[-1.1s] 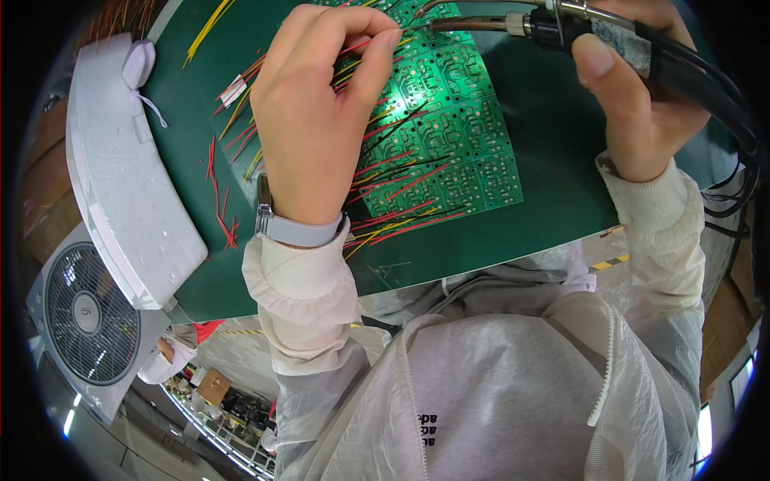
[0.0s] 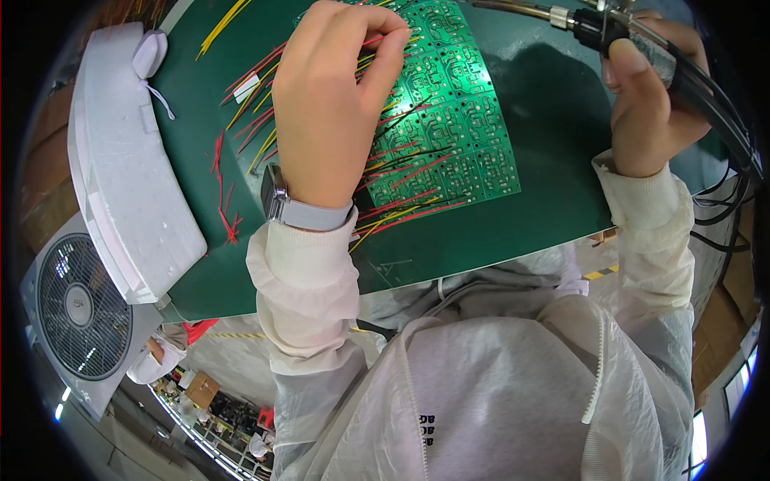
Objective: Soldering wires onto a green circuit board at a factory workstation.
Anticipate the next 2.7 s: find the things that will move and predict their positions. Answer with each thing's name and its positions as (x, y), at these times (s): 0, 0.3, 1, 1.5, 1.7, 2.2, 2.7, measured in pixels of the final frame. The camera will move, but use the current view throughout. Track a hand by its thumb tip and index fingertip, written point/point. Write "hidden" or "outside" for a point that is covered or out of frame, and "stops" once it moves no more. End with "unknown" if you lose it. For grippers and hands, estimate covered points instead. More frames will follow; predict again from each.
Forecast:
soldering iron with solder feed tube: (608, 32) (597, 30) (593, 29) (587, 59) (581, 63) (567, 69) (561, 72)
green circuit board with attached wires: (401, 111) (379, 83) (387, 82) stops
left hand: (399, 38)/(391, 30) (374, 20)/(363, 10) outside (382, 61)/(377, 46) (391, 64)/(385, 57) (393, 68)/(387, 64) (384, 78)/(385, 66)
right hand: (623, 47)/(637, 33) (606, 43)/(625, 28) (599, 40)/(621, 23) (596, 79)/(616, 49) (596, 84)/(616, 51) (580, 88)/(597, 51) (574, 93)/(591, 51)

